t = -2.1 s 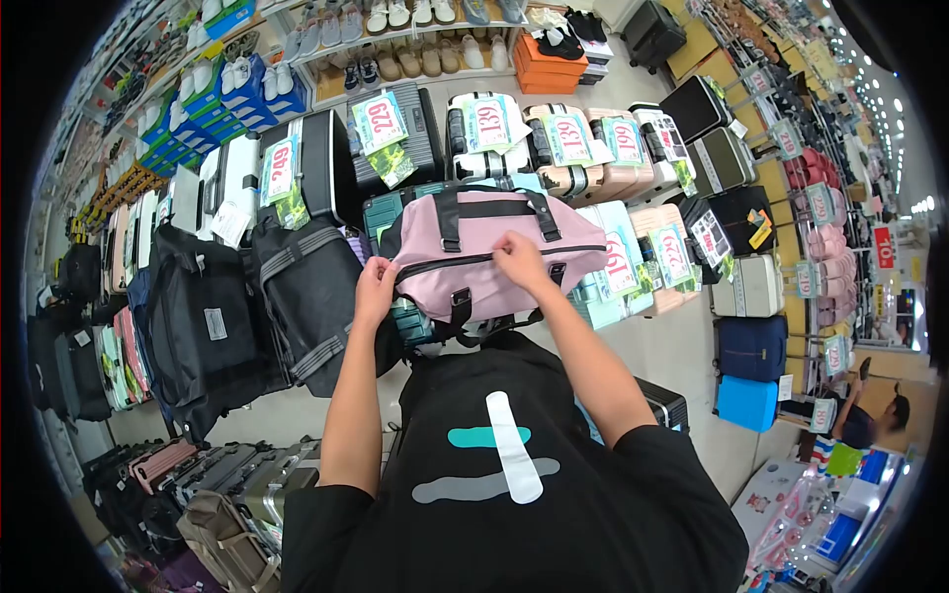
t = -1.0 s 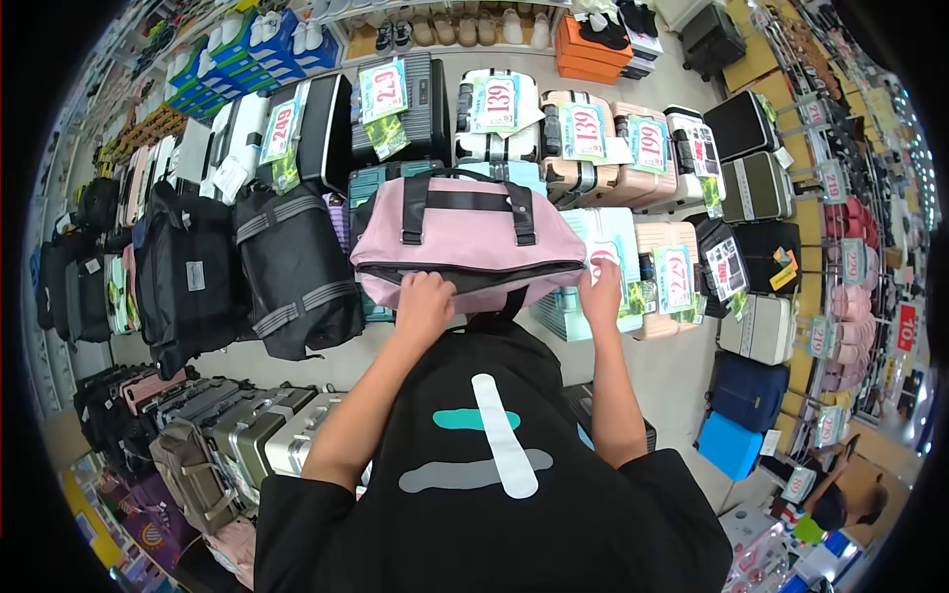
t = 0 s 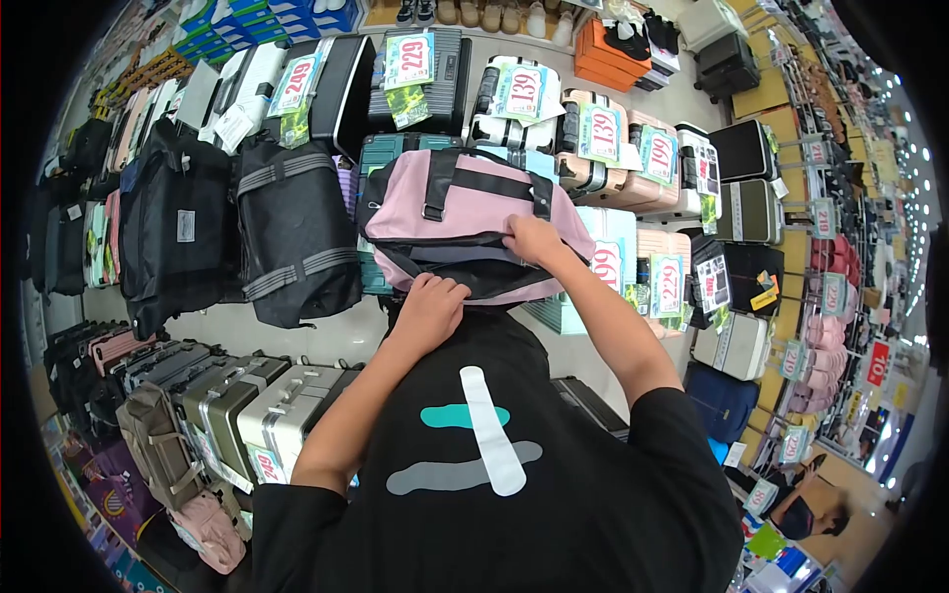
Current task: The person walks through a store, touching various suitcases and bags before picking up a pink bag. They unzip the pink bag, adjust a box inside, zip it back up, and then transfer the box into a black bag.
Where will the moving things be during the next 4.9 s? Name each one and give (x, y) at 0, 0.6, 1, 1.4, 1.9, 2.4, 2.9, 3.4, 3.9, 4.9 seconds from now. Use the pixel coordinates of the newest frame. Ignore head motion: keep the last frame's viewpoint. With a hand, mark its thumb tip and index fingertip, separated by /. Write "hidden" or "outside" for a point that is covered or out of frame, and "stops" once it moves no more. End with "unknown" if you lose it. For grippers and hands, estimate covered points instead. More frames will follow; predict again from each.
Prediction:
pink duffel bag with black straps: (474, 230) (480, 229) (486, 230) (490, 231) (484, 235) (480, 230) (478, 235) (476, 236) (474, 223) (469, 202)
dark navy box with gold logo: (463, 255) (463, 255) (519, 233) (539, 240) (519, 265) (501, 253) (496, 258) (499, 249) (477, 234) (490, 218)
left hand: (459, 305)/(464, 297) (468, 333)/(461, 325) (477, 247)/(476, 235) (467, 201)/(476, 178) (425, 261)/(426, 243) (453, 294)/(460, 290) (470, 318)/(474, 308) (451, 319)/(456, 312) (416, 223)/(430, 180) (414, 169)/(405, 161)
right hand: (507, 240)/(513, 223) (552, 162)/(562, 161) (537, 187)/(546, 172) (528, 272)/(549, 252) (520, 259)/(521, 258) (525, 243)/(526, 251) (522, 243)/(514, 246) (526, 223)/(534, 234) (523, 233)/(550, 183) (515, 173)/(517, 133)

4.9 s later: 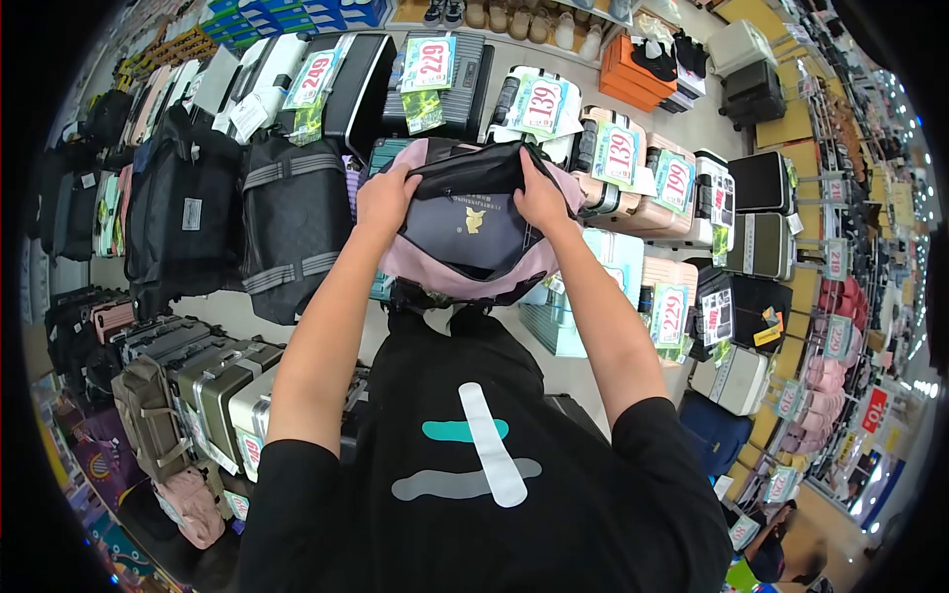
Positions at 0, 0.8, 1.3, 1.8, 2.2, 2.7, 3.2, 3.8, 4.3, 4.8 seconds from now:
pink duffel bag with black straps: (470, 219) (475, 236) (468, 241) (475, 241) (469, 240) (470, 241) (468, 244) (462, 246) (459, 244) (472, 245)
left hand: (416, 181)/(409, 172) (394, 196)/(382, 202) (394, 193)/(388, 193) (400, 206)/(393, 211) (402, 206)/(388, 214) (426, 232)/(426, 199) (427, 242)/(419, 229) (427, 232)/(422, 221) (422, 232)/(420, 221) (437, 217)/(431, 213)
right hand: (521, 192)/(526, 151) (551, 194)/(552, 198) (550, 182)/(557, 175) (418, 234)/(428, 242) (472, 232)/(476, 232) (436, 237)/(448, 235) (451, 248)/(459, 249) (457, 235)/(462, 238) (432, 242)/(440, 245) (426, 242)/(435, 246)

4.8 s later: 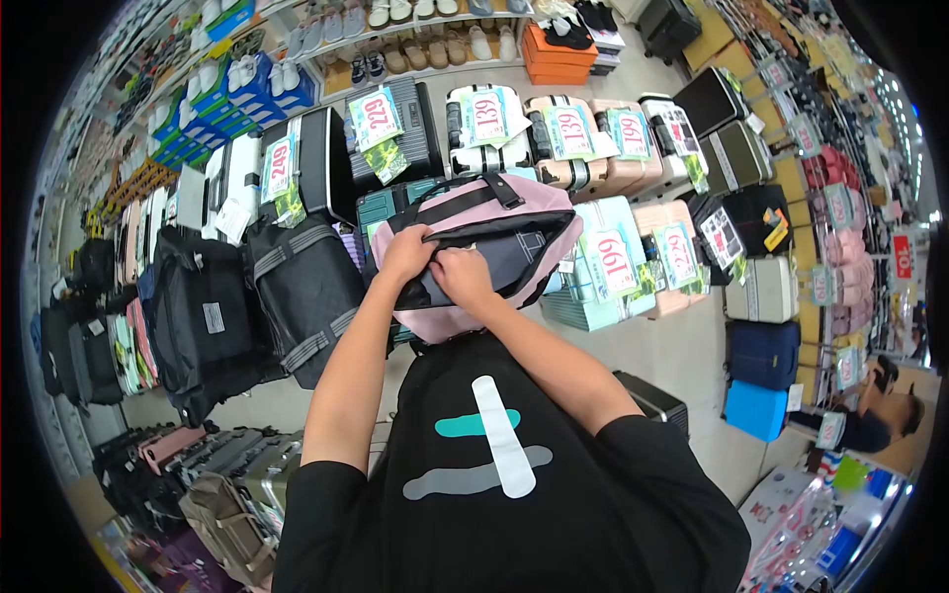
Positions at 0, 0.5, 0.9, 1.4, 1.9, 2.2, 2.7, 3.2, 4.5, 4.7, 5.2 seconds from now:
left hand: (435, 241)/(429, 240) (428, 238)/(423, 235) (434, 253)/(429, 241) (432, 255)/(429, 248) (445, 242)/(438, 241) (436, 242)/(431, 239) (423, 260)/(419, 253) (424, 259)/(420, 256) (444, 237)/(441, 231) stops
right hand: (434, 265)/(443, 265) (448, 257)/(453, 254) (446, 255)/(452, 255) (447, 257)/(452, 256) (437, 270)/(445, 272) (443, 266)/(449, 268) (443, 259)/(446, 257) (436, 264)/(443, 262) (485, 254)/(486, 241) (472, 257)/(467, 238) (475, 252)/(473, 238)

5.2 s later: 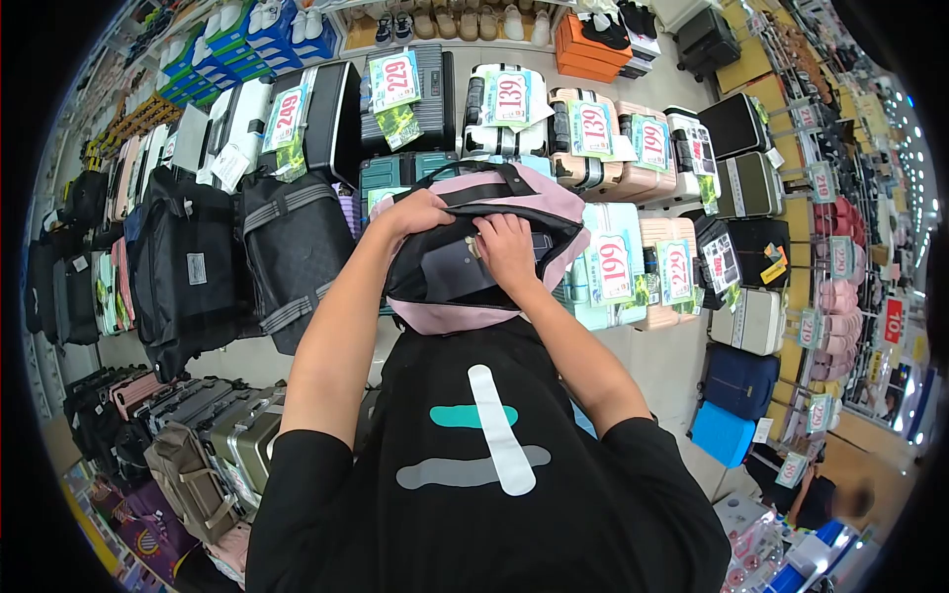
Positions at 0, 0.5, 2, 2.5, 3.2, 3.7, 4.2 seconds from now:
left hand: (451, 221)/(447, 223) (447, 218)/(446, 220) (454, 223)/(448, 222) (533, 236)/(517, 238) (508, 226)/(498, 232) (455, 245)/(445, 252) (423, 264)/(416, 269)
right hand: (480, 239)/(480, 224) (484, 246)/(482, 236) (536, 203)/(544, 204) (536, 203)/(541, 204) (534, 214)/(531, 205) (543, 207)/(538, 200) (547, 210)/(541, 199)

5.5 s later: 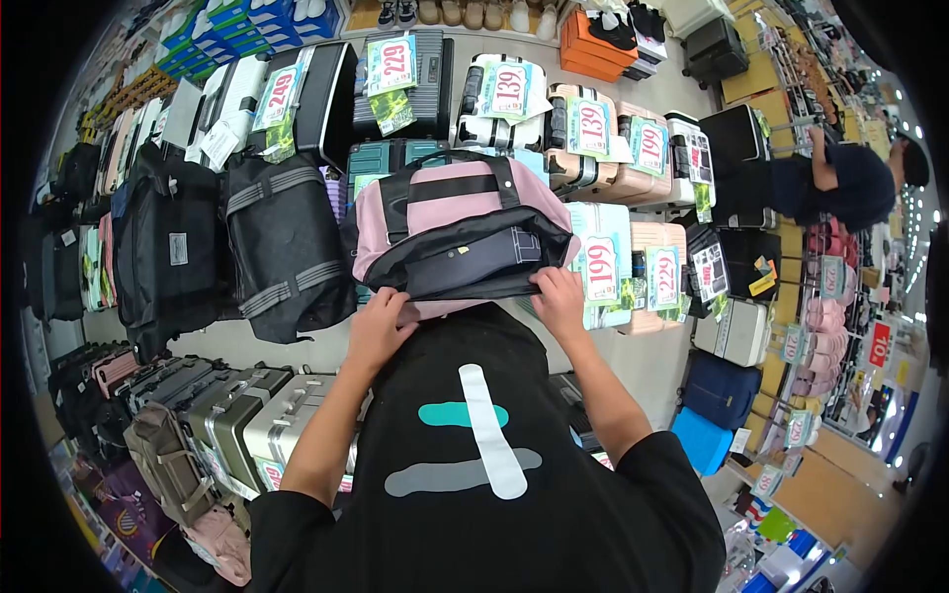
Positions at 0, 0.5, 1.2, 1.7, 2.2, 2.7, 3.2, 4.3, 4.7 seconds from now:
left hand: (413, 322)/(406, 300) (406, 319)/(403, 320) (410, 322)/(407, 323) (411, 328)/(409, 326) (413, 330)/(409, 328) (415, 331)/(413, 328) (399, 322)/(393, 306) (352, 296)/(352, 302) (341, 286)/(351, 296)
right hand: (537, 291)/(539, 282) (511, 316)/(507, 306) (489, 286)/(491, 286) (490, 311)/(496, 302) (450, 298)/(460, 280) (438, 310)/(440, 305) (486, 292)/(506, 293) (368, 314)/(361, 287) (354, 300)/(354, 290)

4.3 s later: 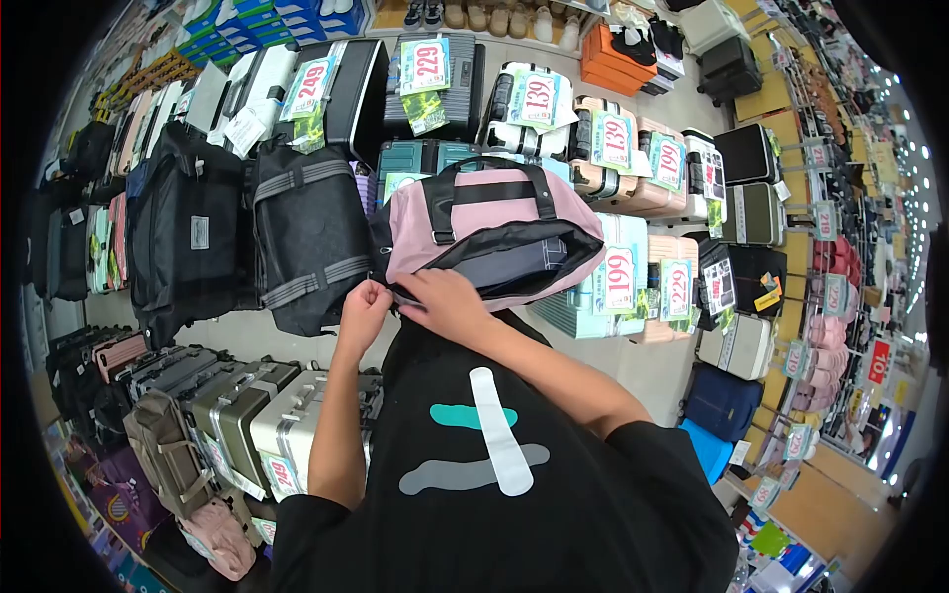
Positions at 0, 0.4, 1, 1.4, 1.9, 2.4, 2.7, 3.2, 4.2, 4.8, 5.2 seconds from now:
pink duffel bag with black straps: (489, 240) (487, 237) (488, 239) (491, 246) (497, 241) (520, 238) (519, 238) (514, 237) (628, 227) (606, 209) (581, 195)
left hand: (386, 291)/(386, 297) (375, 281)/(384, 292) (360, 274)/(355, 277) (354, 276)/(348, 282) (345, 282)/(330, 285) (468, 275)/(466, 267) (459, 273)/(455, 265) (439, 291)/(431, 269) (433, 281)/(430, 274) (445, 303)/(444, 296) (436, 315)/(435, 308)
right hand: (407, 309)/(402, 282) (393, 294)/(393, 284) (431, 269)/(439, 266) (565, 252)/(576, 251) (576, 248)/(582, 248) (572, 253)/(578, 257) (612, 249)/(615, 254) (582, 255)/(596, 228) (696, 240)/(698, 238) (656, 201)/(654, 211) (619, 193)/(622, 199)

